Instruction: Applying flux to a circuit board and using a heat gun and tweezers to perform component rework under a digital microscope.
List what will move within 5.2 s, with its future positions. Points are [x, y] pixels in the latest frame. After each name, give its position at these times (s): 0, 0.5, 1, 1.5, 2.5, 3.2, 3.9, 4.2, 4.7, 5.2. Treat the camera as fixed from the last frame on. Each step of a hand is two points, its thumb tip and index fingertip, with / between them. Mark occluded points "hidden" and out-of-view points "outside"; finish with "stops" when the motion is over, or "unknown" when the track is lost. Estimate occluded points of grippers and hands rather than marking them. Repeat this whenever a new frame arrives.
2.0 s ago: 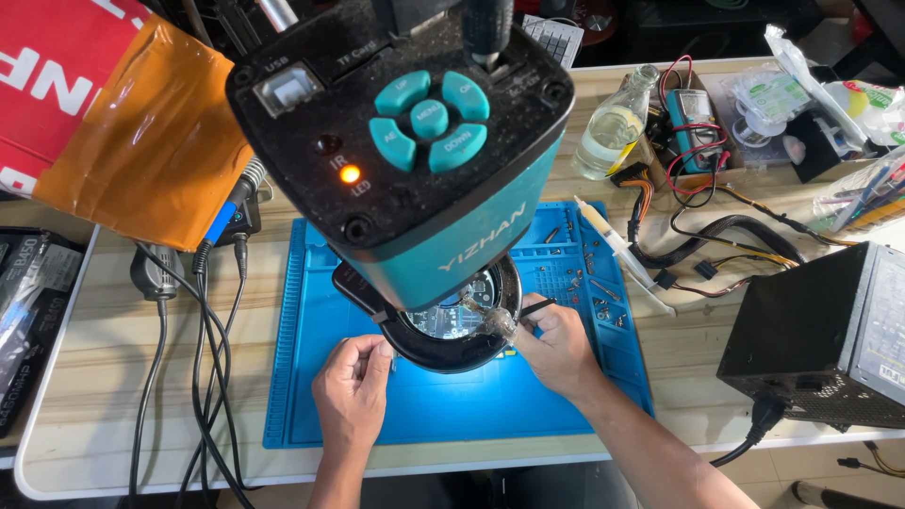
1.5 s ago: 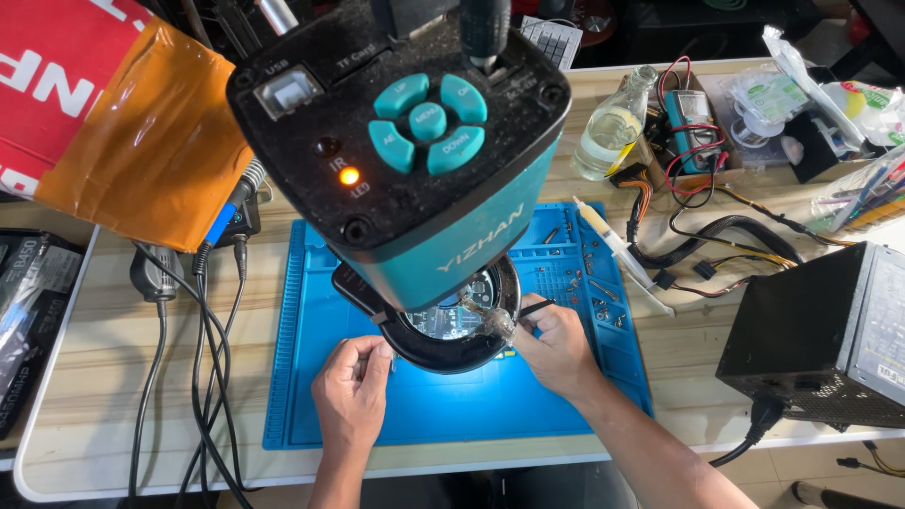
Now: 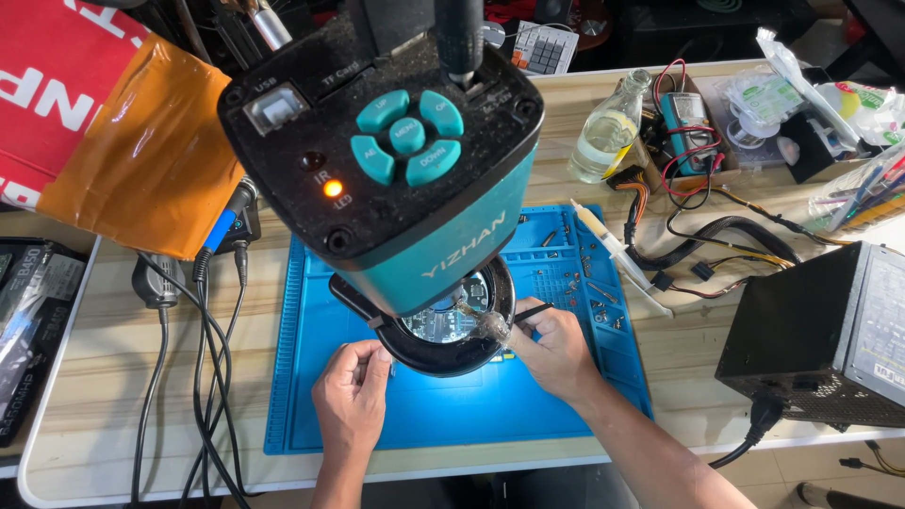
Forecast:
black tweezers: [526, 314] [527, 314] [527, 314] [525, 314] [524, 315] [526, 314] [525, 314] [526, 314] [527, 289] [538, 268]
right hand: [500, 326]/[507, 340] [500, 324]/[513, 342] [503, 324]/[498, 329] [508, 325]/[507, 338] [496, 325]/[503, 339] [500, 325]/[504, 340] [496, 323]/[506, 341] [499, 324]/[504, 339] [498, 297]/[493, 305] [520, 281]/[512, 279]

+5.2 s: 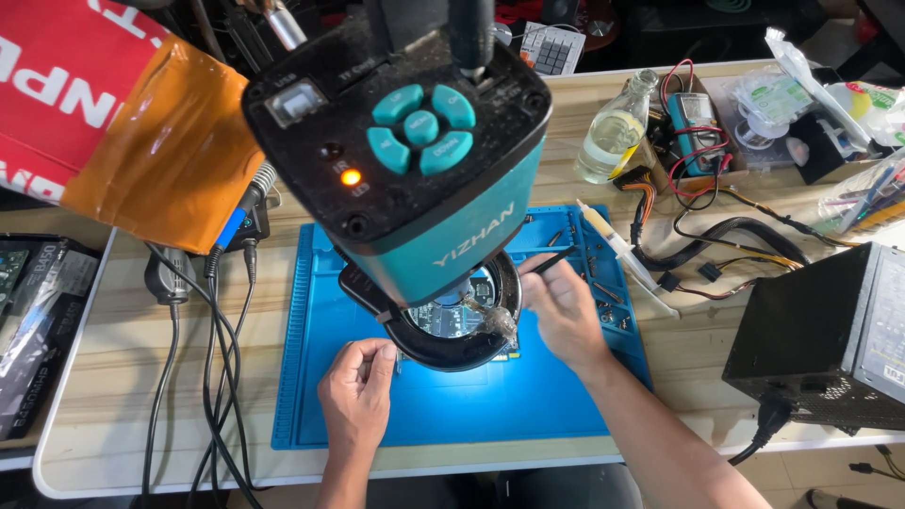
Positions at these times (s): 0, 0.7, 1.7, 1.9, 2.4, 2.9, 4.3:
black tweezers: [543, 266] [575, 355] [583, 351] [582, 350] [561, 404] [578, 396] [493, 422]
black heat gun: [168, 271] [168, 271] [170, 215] [148, 217] [29, 443] [447, 482] [734, 405]
left hand: [389, 349]/[395, 352] [369, 397]/[386, 392] [183, 243]/[174, 257] [164, 242]/[167, 265] outside/[122, 501] outside [495, 450]/[507, 432]
right hand: [525, 279]/[518, 277] [569, 365]/[582, 325] [580, 358]/[600, 328] [584, 357]/[599, 327] [574, 407]/[578, 388] outside [740, 449]/[761, 378]

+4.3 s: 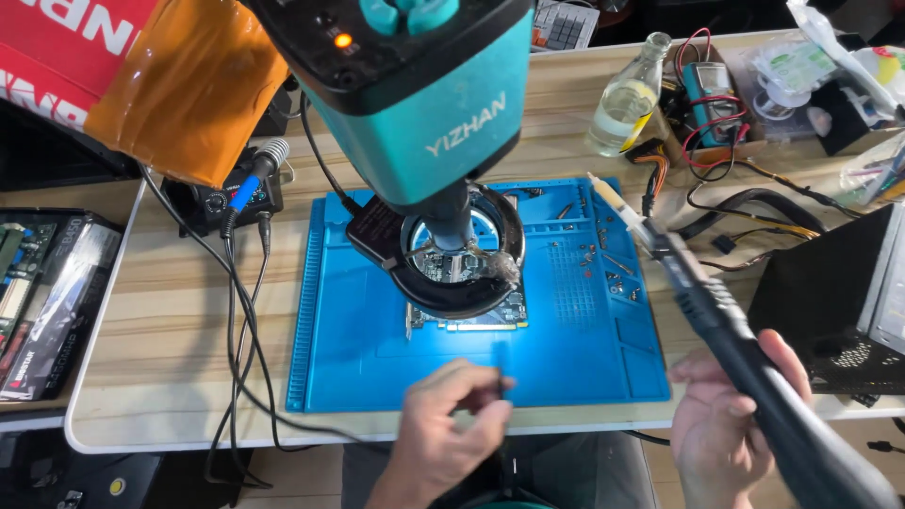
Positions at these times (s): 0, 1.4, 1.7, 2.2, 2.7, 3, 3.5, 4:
black tweezers: [501, 373] [339, 331] [350, 324] stops
black heat gun: [742, 361] [637, 274] [636, 265] [635, 254] [619, 238] [614, 253] [598, 269] [598, 252]
left hand: [502, 405]/[515, 389] [332, 339]/[344, 325] [342, 333]/[358, 316] stops
right hand: [747, 402]/[772, 336] [575, 305]/[579, 261] [572, 297]/[556, 263] [567, 288]/[555, 256] [548, 271]/[551, 253] [542, 294]/[548, 264] [532, 305]/[534, 265] [539, 294]/[550, 258]

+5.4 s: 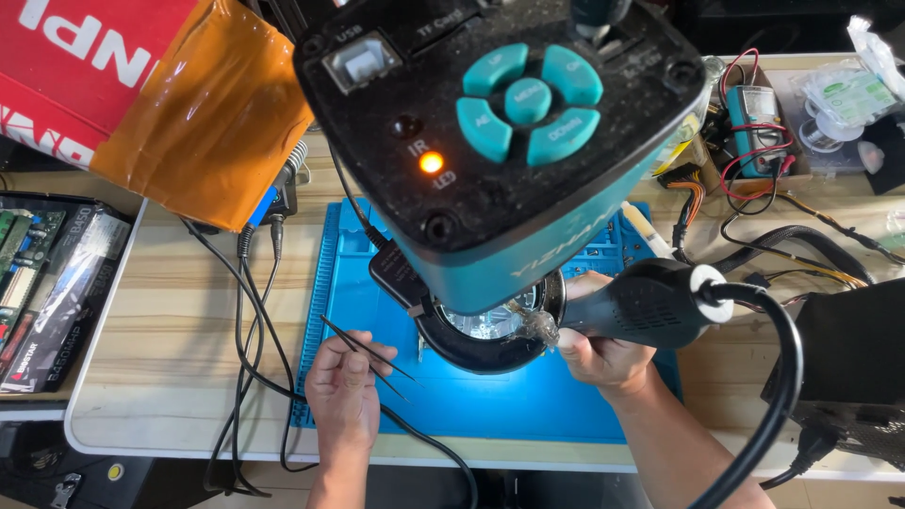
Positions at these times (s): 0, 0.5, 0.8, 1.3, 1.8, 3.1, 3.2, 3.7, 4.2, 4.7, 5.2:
black tweezers: [365, 352] [366, 353] [368, 353] [370, 352] [373, 353] [374, 352] [377, 354] [392, 365] [389, 372] stops
black heat gun: [636, 307] [640, 301] [641, 300] [652, 304] [662, 306] [650, 312] stops
left hand: [358, 355]/[369, 338] [360, 355]/[370, 338] [362, 357]/[371, 339] [367, 357]/[374, 341] [372, 359]/[379, 342] [375, 358]/[379, 340] [379, 357]/[382, 342] [422, 370]/[414, 349] [391, 377]/[398, 363] stops
right hand: [561, 339]/[561, 312] [566, 336]/[562, 302] [564, 336]/[565, 315] [571, 338]/[573, 303] [573, 338]/[582, 324] [569, 341]/[578, 331] [565, 341]/[576, 340] [567, 343]/[579, 339] [566, 346]/[565, 294] [571, 338]/[574, 285] [565, 343]/[573, 320]

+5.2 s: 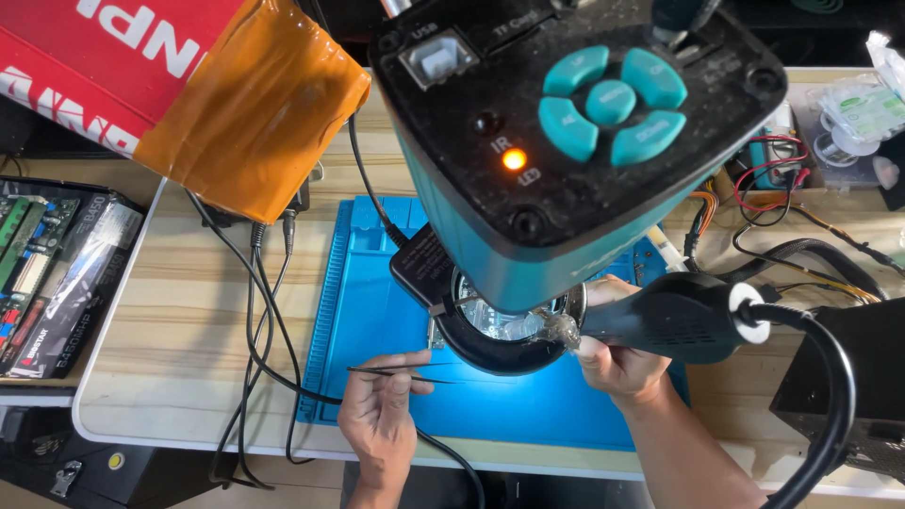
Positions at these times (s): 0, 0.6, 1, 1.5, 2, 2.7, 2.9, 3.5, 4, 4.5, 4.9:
right hand: [582, 347]/[589, 324] [584, 341]/[588, 314] [580, 344]/[585, 329] [580, 346]/[583, 323] [578, 347]/[586, 324] [582, 344]/[583, 325] [577, 345]/[571, 324] [579, 342]/[580, 325] [577, 343]/[575, 318] [579, 345]/[574, 304] [579, 347]/[576, 302]

